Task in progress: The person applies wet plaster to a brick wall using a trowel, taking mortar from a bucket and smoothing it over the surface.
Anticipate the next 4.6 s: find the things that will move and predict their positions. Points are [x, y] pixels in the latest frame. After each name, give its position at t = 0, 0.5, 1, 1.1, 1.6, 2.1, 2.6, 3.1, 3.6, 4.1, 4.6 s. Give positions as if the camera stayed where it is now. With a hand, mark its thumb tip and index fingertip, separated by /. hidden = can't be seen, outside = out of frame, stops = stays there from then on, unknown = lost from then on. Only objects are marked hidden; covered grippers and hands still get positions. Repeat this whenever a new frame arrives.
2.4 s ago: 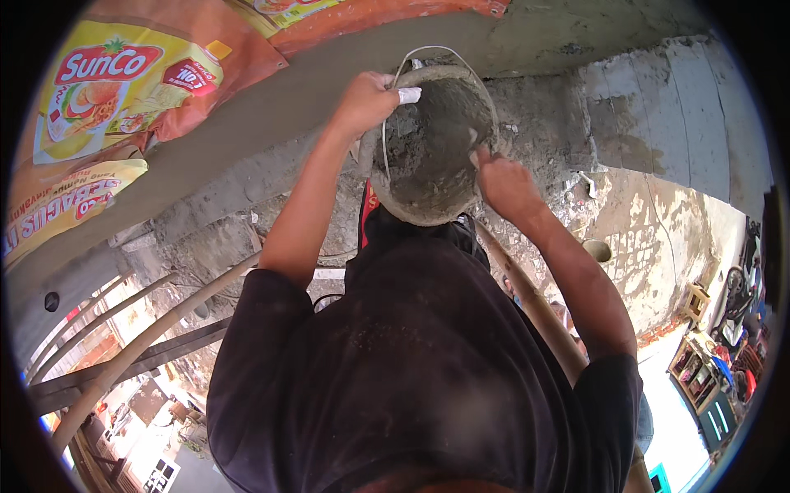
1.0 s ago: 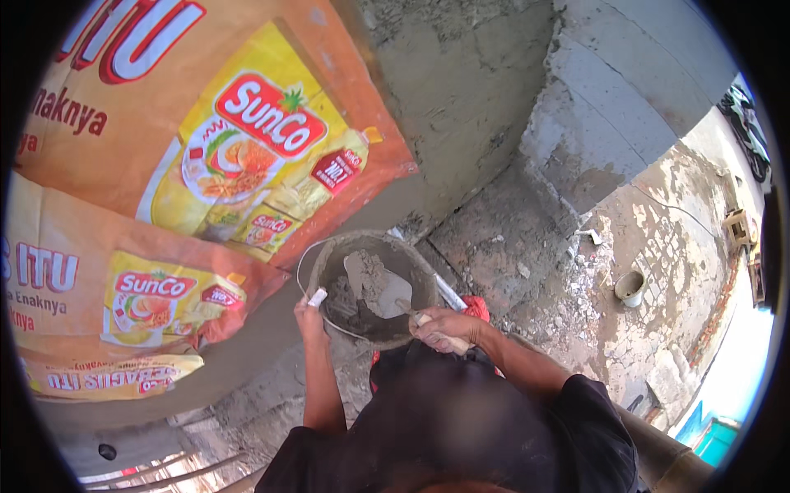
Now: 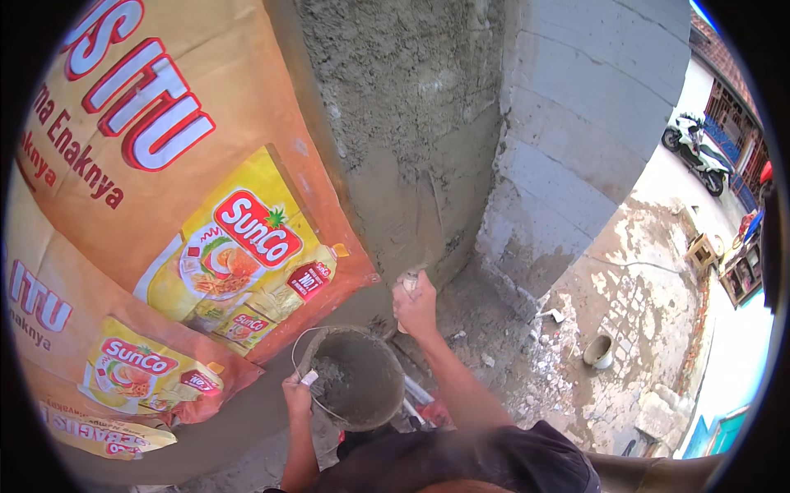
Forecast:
mortar-coated bucket with wire handle: [353, 377] [380, 369] [371, 386] [377, 390] [362, 387] [345, 379] [347, 382] [344, 376] [372, 364] [421, 360] [409, 367]
steel trowel with wooden handle: [409, 281] hidden [443, 5] [470, 153] [452, 261] [370, 231] [427, 203] [370, 214] [425, 384] [440, 333] [411, 388]
left hand: [314, 375]/[311, 362] [349, 371]/[340, 356] [337, 382]/[333, 370] [336, 385]/[333, 373] [326, 384]/[323, 371] [308, 375]/[308, 364] [312, 377]/[313, 367] [308, 371]/[308, 359] [341, 354]/[337, 338] [395, 343]/[392, 323] [376, 342]/[377, 319]

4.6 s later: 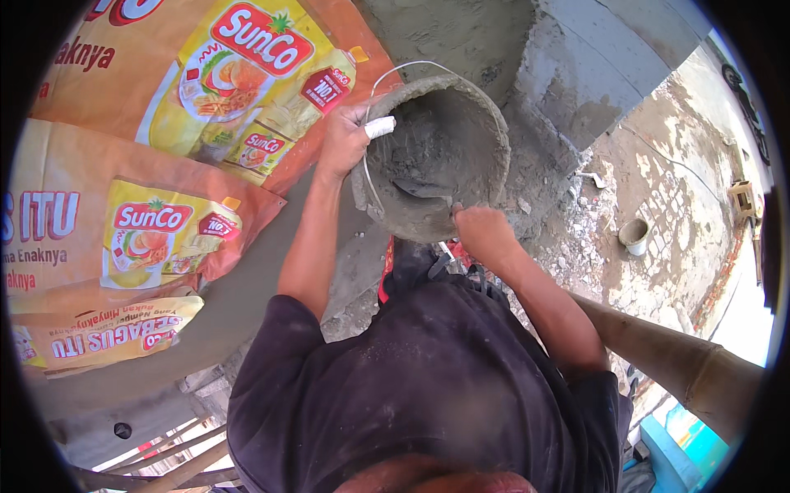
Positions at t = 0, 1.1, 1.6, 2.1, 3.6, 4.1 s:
mortar-coated bucket with wire handle: [434, 158] [420, 140] [363, 184] [377, 171] [402, 316] [457, 362]
steel trowel with wooden handle: [438, 197] [468, 161] [638, 110] [484, 174] [531, 270] [553, 270]
left hand: [396, 125]/[397, 104] [358, 135]/[360, 123] [307, 182]/[308, 174] [328, 173]/[328, 169] [369, 343]/[364, 337] [431, 390]/[423, 383]
right hand: [469, 214]/[467, 208] [485, 211]/[467, 201] [591, 75]/[599, 85] [476, 207]/[487, 192] [542, 300]/[545, 288] [525, 294]/[526, 274]

